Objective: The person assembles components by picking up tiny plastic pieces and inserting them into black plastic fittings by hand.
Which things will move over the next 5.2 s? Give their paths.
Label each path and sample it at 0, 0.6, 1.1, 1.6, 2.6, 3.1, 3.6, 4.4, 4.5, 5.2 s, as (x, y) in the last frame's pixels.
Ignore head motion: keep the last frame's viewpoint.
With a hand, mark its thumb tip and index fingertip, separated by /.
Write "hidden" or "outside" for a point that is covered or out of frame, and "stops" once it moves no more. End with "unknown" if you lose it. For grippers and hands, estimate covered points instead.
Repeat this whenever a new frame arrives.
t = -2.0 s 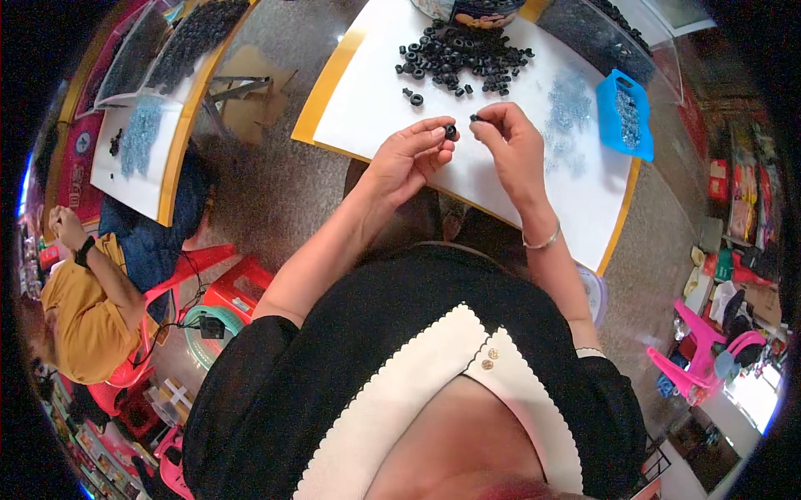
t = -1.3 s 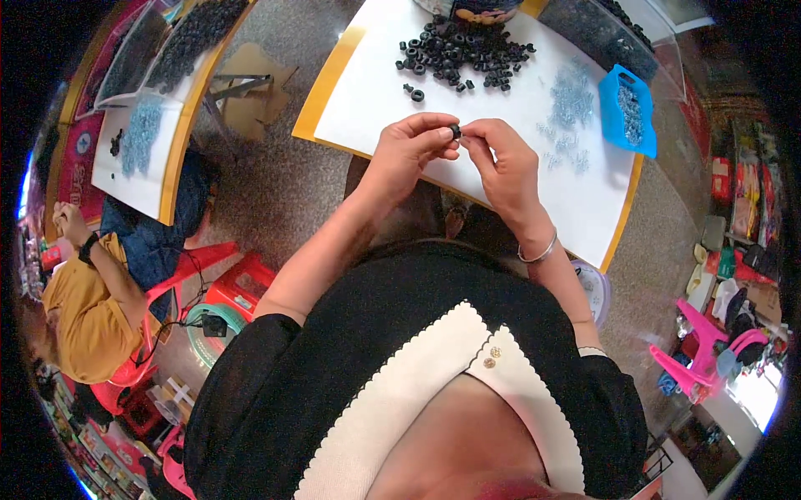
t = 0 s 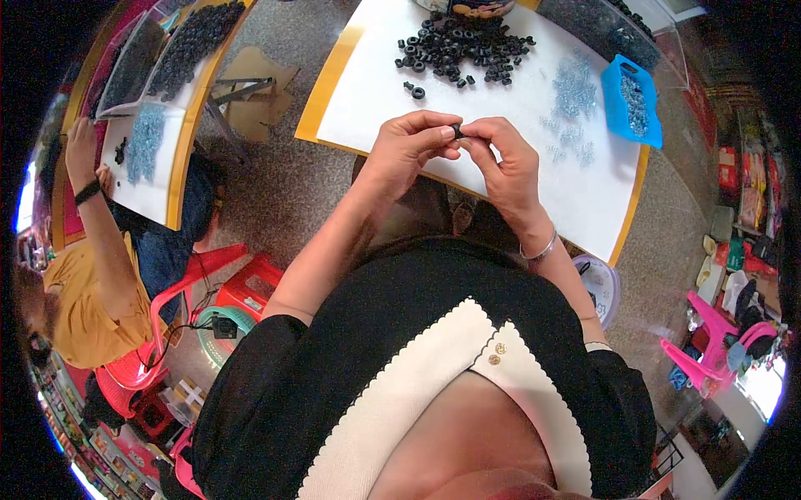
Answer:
black plastic ring fitting: (456, 130) (456, 141) hidden hidden hidden hidden (464, 146) stops
left hand: (449, 127)/(458, 121) (452, 134)/(464, 133) (455, 136)/(460, 135) (450, 142)/(456, 139) (449, 141)/(460, 139) (454, 141)/(464, 142) (454, 141)/(463, 140) stops
right hand: (469, 139)/(467, 131) (467, 149)/(465, 136) (469, 148)/(466, 140) (466, 155)/(463, 138) (468, 153)/(465, 135) (464, 159)/(460, 136) (472, 155)/(471, 135) (473, 157)/(472, 143) (473, 156)/(472, 142) (469, 158)/(473, 157)

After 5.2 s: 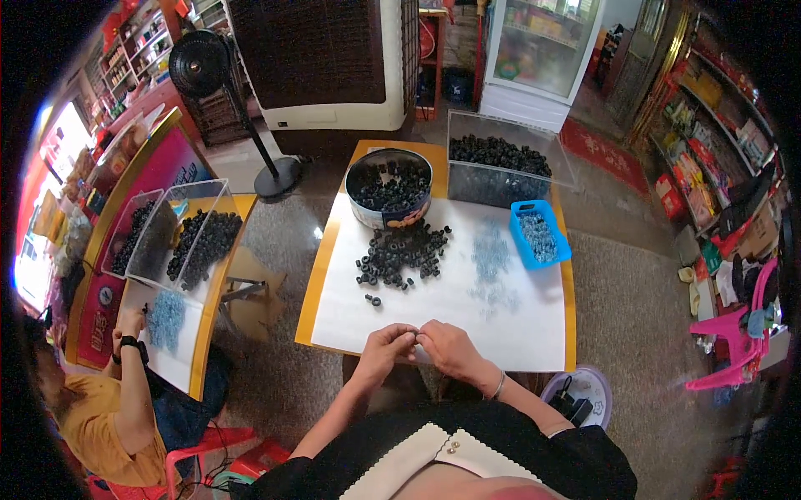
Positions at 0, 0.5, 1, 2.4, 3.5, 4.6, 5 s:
right hand: (421, 340)/(425, 338) (420, 337)/(424, 339) (417, 340)/(414, 325) (417, 345)/(413, 328) (417, 320)/(422, 324) (419, 329)/(422, 325) (419, 328)/(419, 321)

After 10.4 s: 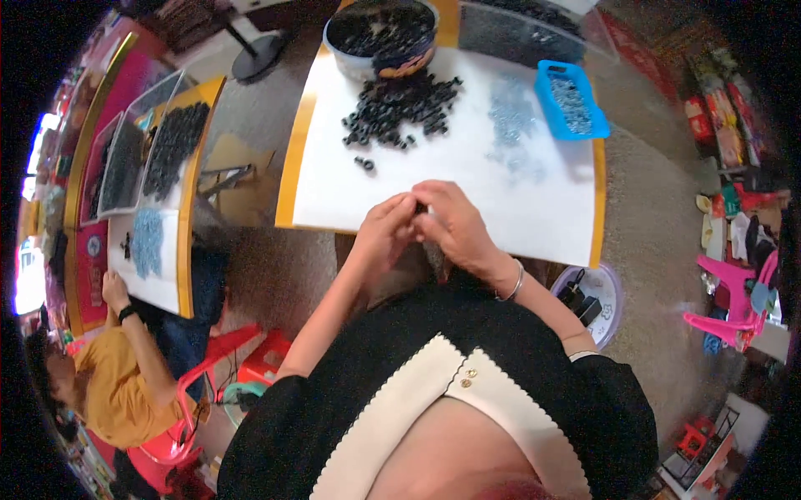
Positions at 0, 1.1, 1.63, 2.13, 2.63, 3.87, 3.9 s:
black plastic ring fitting: hidden hidden hidden (414, 173) (403, 199) (410, 196) (411, 196)
left hand: (412, 197)/(427, 199) (409, 198)/(425, 194) (411, 197)/(427, 194) (395, 184)/(412, 181) (393, 196)/(404, 187) (400, 192)/(411, 185) (401, 193)/(412, 185)
right hand: (425, 212)/(418, 192) (427, 133)/(426, 128) (406, 102)/(402, 90) (421, 179)/(415, 164) (453, 207)/(452, 190) (503, 190)/(503, 183) (496, 191)/(496, 185)

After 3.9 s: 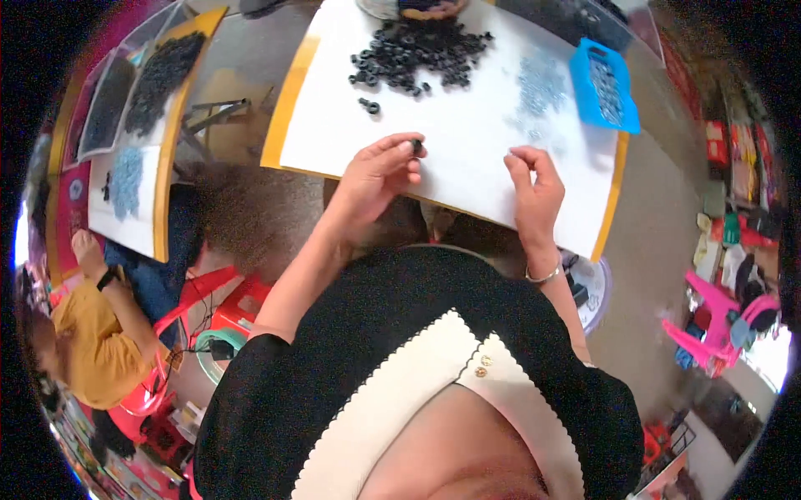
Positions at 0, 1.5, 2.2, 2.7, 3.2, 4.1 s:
tiny translucent blue piece: (509, 152) (433, 153) hidden hidden hidden hidden
small black plastic plug: (425, 87) (425, 87) (437, 93) (418, 142) hidden hidden
right hand: (512, 158)/(513, 152) (439, 156)/(440, 151) (441, 98)/(438, 88) (430, 144)/(421, 133) (431, 157)/(424, 144) (432, 164)/(428, 152)

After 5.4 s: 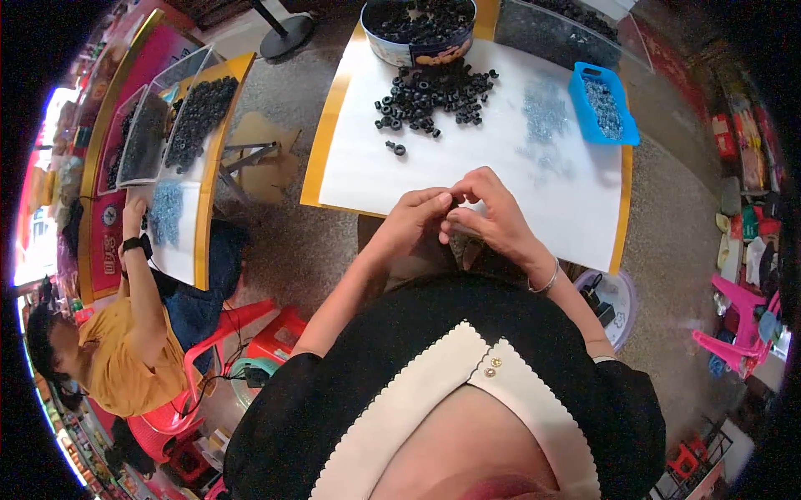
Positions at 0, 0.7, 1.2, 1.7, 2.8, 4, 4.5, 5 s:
black plastic ring fitting: (453, 203) hidden hidden (453, 199) (454, 198) (570, 73) hidden hidden
left hand: (452, 198)/(465, 205) (444, 186)/(461, 190) (440, 189)/(454, 192) stops
right hand: (455, 213)/(455, 195) (453, 209)/(451, 187) (453, 211)/(450, 188) (454, 212)/(455, 193) (457, 208)/(459, 195) (568, 80)/(569, 73) (590, 36)/(590, 32) (457, 146)/(450, 142)

